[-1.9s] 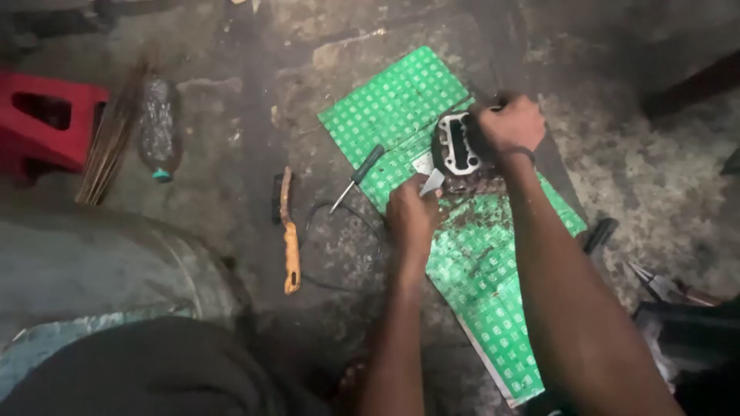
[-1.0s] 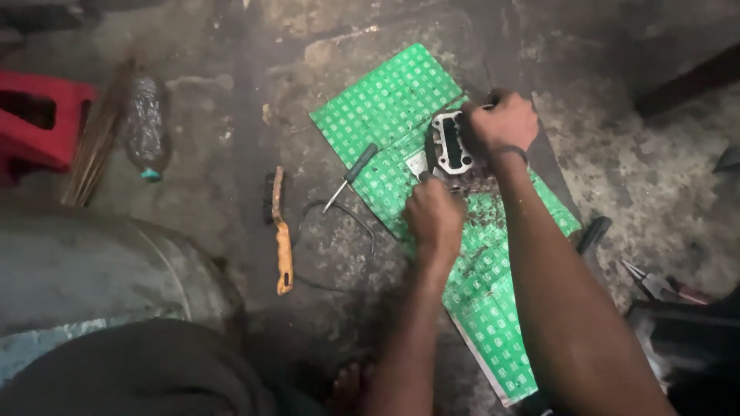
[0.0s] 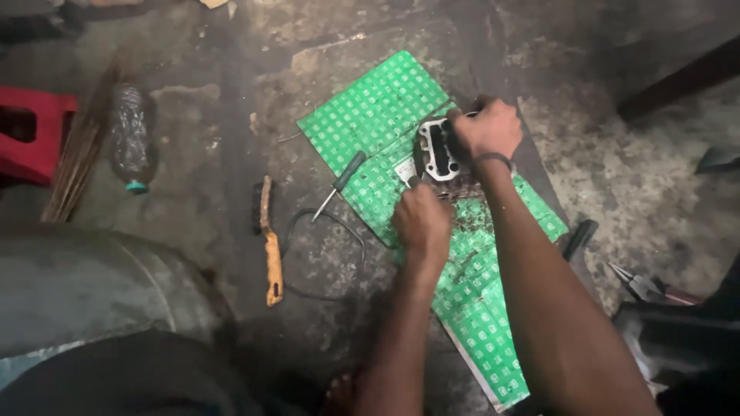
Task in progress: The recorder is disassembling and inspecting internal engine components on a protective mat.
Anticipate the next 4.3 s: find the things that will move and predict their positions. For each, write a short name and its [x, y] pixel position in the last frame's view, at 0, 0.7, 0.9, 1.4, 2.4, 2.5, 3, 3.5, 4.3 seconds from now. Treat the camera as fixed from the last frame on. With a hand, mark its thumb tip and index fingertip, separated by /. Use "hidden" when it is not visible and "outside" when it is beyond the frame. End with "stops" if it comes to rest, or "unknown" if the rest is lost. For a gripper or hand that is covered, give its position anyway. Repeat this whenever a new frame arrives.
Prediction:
left hand: [439, 201]/[429, 198] [405, 185]/[414, 177] [410, 194]/[420, 179] [433, 205]/[428, 184] [413, 206]/[412, 206] [405, 207]/[404, 199] [418, 203]/[417, 203] [431, 198]/[433, 188] [429, 203]/[431, 209]

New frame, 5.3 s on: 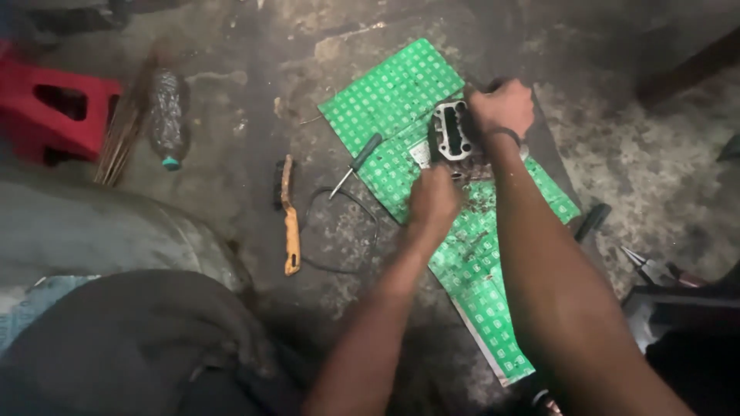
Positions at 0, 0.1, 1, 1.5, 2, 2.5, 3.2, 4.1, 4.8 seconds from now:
flat silver scraper blade: hidden hidden [392, 167] [372, 204] stops
screwdriver with dark green handle: [356, 165] [356, 165] [356, 165] [372, 119] [387, 104] [380, 83] [398, 85] stops
left hand: [455, 186]/[449, 184] [456, 189]/[450, 183] [387, 169]/[378, 175] [379, 128]/[370, 129] [328, 90]/[350, 118] [382, 85]/[395, 116] [405, 80]/[411, 111] [400, 86]/[409, 114] [408, 80]/[414, 112]
right hand: [469, 90]/[488, 94] [469, 89]/[488, 93] [481, 88]/[496, 85] [475, 85]/[496, 89] [485, 81]/[502, 85] [480, 80]/[498, 86] stops

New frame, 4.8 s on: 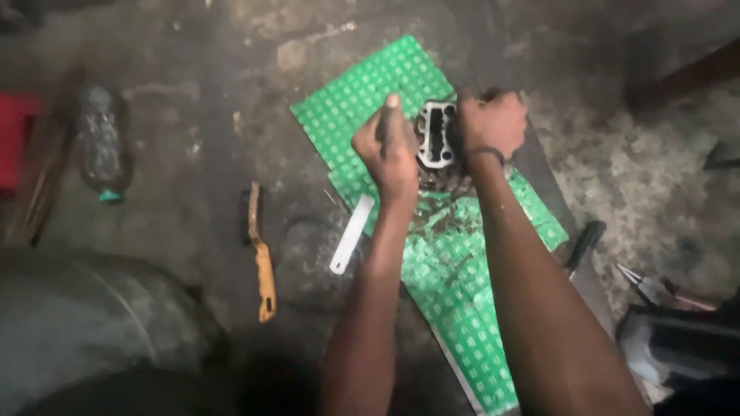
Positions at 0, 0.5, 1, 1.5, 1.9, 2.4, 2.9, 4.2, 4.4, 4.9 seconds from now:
metal engine cylinder block: [446, 142] [451, 146] [448, 155] [447, 148] [447, 144] [449, 146] [446, 147] [459, 145] [464, 145] [451, 152]
screwdriver with dark green handle: [385, 127] [418, 149] [389, 176] [423, 207] [418, 199] [426, 207] hidden [419, 171] [413, 182] [357, 139]
green patterned cardboard mat: [430, 216] [430, 216] [430, 216] [430, 216] [430, 216] [430, 216] [430, 216] [445, 243] [439, 237] [396, 203]
left hand: [390, 99]/[398, 135] [427, 128]/[425, 159] [402, 155]/[407, 179] [427, 212]/[421, 203] [423, 223]/[419, 219] [427, 212]/[421, 195] [436, 215]/[430, 213] [430, 192]/[433, 194] [417, 202]/[417, 190] [345, 127]/[332, 129]
right hand: [464, 92]/[486, 97] [474, 104]/[487, 105] [465, 109]/[485, 111] [470, 102]/[485, 108] [465, 97]/[483, 102] [464, 95]/[483, 99] [460, 104]/[482, 105] [472, 100]/[490, 103] [480, 95]/[495, 103] [480, 99]/[506, 120]

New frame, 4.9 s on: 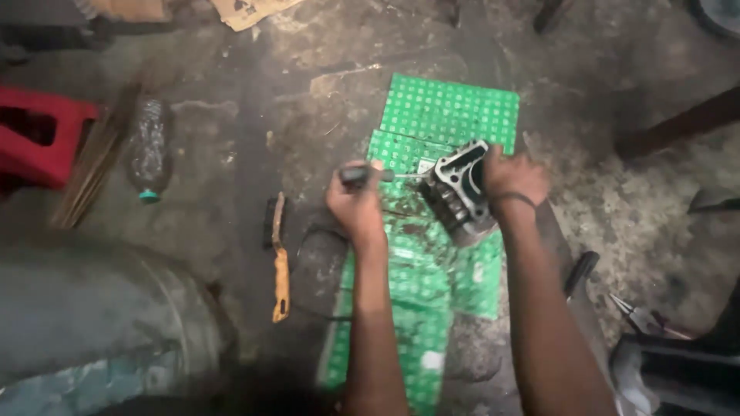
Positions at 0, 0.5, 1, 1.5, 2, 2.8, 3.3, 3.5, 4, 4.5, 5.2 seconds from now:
metal engine cylinder block: [465, 191] [461, 205] [462, 208] [458, 208] [463, 204] [464, 208] [465, 202] [463, 209] [468, 209] [475, 214] [467, 214]
screwdriver with dark green handle: [384, 176] [378, 127] [366, 118] [367, 116] [373, 115] [381, 124] [389, 121] [374, 128] [379, 142] [374, 153] [364, 157]
left hand: [375, 165]/[363, 165] [324, 138]/[349, 157] [368, 138]/[382, 159] [358, 125]/[375, 154] [369, 130]/[382, 161] [393, 150]/[400, 170] [400, 145]/[409, 160] [372, 152]/[383, 181] [386, 162]/[396, 184] [370, 174]/[392, 194] [345, 172]/[364, 196]
right hand: [495, 145]/[517, 165] [474, 154]/[483, 157] [476, 158]/[482, 159] [477, 159]/[485, 156] [478, 157]/[486, 154] [481, 160]/[490, 157] [478, 154]/[484, 153] [479, 161]/[486, 159] [484, 162]/[492, 158] [492, 166]/[499, 163] [484, 163]/[493, 160]

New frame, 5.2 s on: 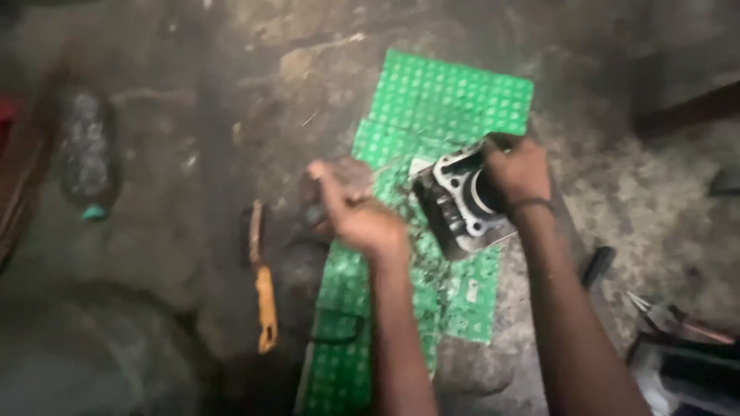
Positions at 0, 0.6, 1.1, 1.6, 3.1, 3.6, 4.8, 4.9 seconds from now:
metal engine cylinder block: [465, 200] [458, 188] [455, 191] [460, 192] [489, 181] [471, 180] [480, 180] [470, 183]
screwdriver with dark green handle: [347, 188] [348, 188] [330, 182] [368, 177] [461, 304] stops
green patterned cardboard mat: [416, 235] [416, 235] [416, 235] [416, 235] [416, 235] [394, 221] [432, 249] [427, 245]
left hand: [317, 169]/[344, 198] [340, 175]/[337, 166] [294, 161]/[327, 175] [360, 133]/[383, 151] [423, 231]/[414, 220] [340, 214]/[326, 207] [410, 270]/[379, 268] [375, 267]/[360, 264]
right hand: [486, 141]/[495, 134] [483, 132]/[488, 128] [477, 135]/[485, 129] [482, 133]/[488, 126] [478, 184]/[502, 133] [462, 168]/[495, 142] [483, 154]/[510, 132] [475, 152]/[502, 134]

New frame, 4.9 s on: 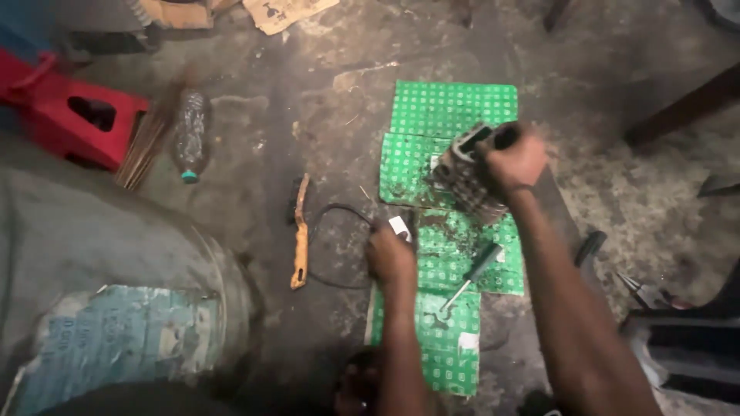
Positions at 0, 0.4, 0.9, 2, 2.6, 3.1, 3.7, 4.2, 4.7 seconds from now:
flat silver scraper blade: [400, 229] [405, 214] [421, 166] hidden hidden [431, 179] [429, 179] [432, 169] hidden
left hand: [399, 232]/[388, 230] [399, 214]/[396, 216] [420, 167]/[419, 157] [435, 178]/[430, 175] [433, 178]/[425, 174] [430, 178]/[426, 175] [434, 195]/[434, 196] [443, 187]/[437, 189] [444, 192]/[433, 193]
right hand: [479, 145]/[501, 133] [468, 153]/[487, 135] [458, 159]/[485, 128] [470, 141]/[486, 133] [469, 138]/[486, 134] [470, 139]/[488, 132] [472, 138]/[487, 132] [467, 143]/[489, 127] [465, 148]/[487, 133]

